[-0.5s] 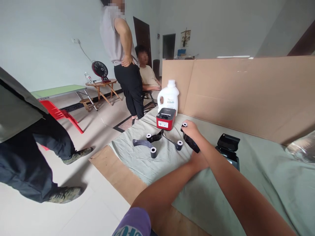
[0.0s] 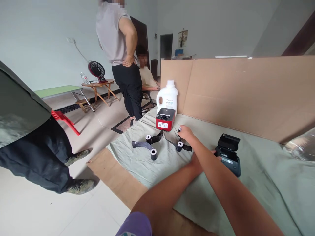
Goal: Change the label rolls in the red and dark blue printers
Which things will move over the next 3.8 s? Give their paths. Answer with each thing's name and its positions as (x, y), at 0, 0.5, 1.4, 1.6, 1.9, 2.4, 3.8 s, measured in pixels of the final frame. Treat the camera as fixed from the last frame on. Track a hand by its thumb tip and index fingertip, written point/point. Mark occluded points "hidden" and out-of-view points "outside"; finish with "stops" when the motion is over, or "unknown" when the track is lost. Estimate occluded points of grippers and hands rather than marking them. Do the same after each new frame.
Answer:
black label roll with white core: (180, 146) (180, 146) (183, 142) (188, 144) (223, 150) (232, 150) (225, 154)
right hand: (180, 134)/(179, 131) (175, 129)/(176, 125) (184, 142)/(181, 140) (193, 140)/(189, 134) (221, 144)/(216, 140) (241, 151)/(235, 143) (230, 145)/(227, 143)

